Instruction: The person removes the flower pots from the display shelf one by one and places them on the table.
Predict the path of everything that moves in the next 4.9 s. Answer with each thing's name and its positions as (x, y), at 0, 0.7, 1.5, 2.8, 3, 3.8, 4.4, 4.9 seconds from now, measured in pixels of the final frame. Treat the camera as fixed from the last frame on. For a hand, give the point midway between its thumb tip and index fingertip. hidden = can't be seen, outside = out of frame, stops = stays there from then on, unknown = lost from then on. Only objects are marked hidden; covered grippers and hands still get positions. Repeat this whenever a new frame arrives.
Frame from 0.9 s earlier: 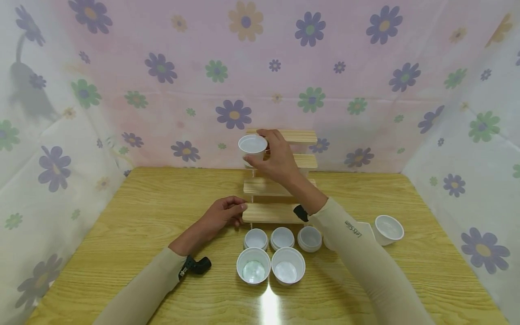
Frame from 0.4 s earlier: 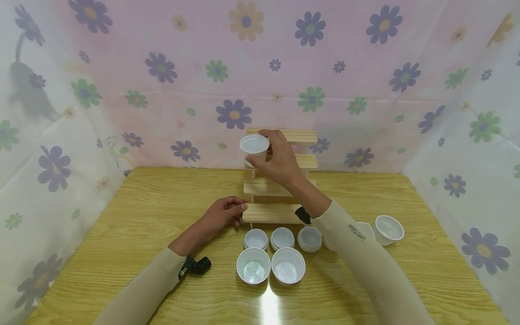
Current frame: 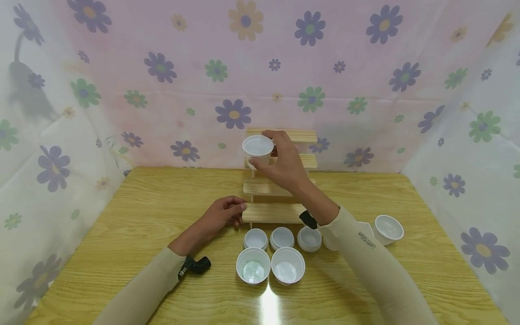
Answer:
white round flower pot: (258, 149) (267, 157) (277, 176) (301, 216) (305, 220) (318, 237) (322, 249) (325, 261)
right hand: (251, 147) (261, 156) (269, 176) (292, 216) (296, 220) (310, 235) (313, 247) (315, 258)

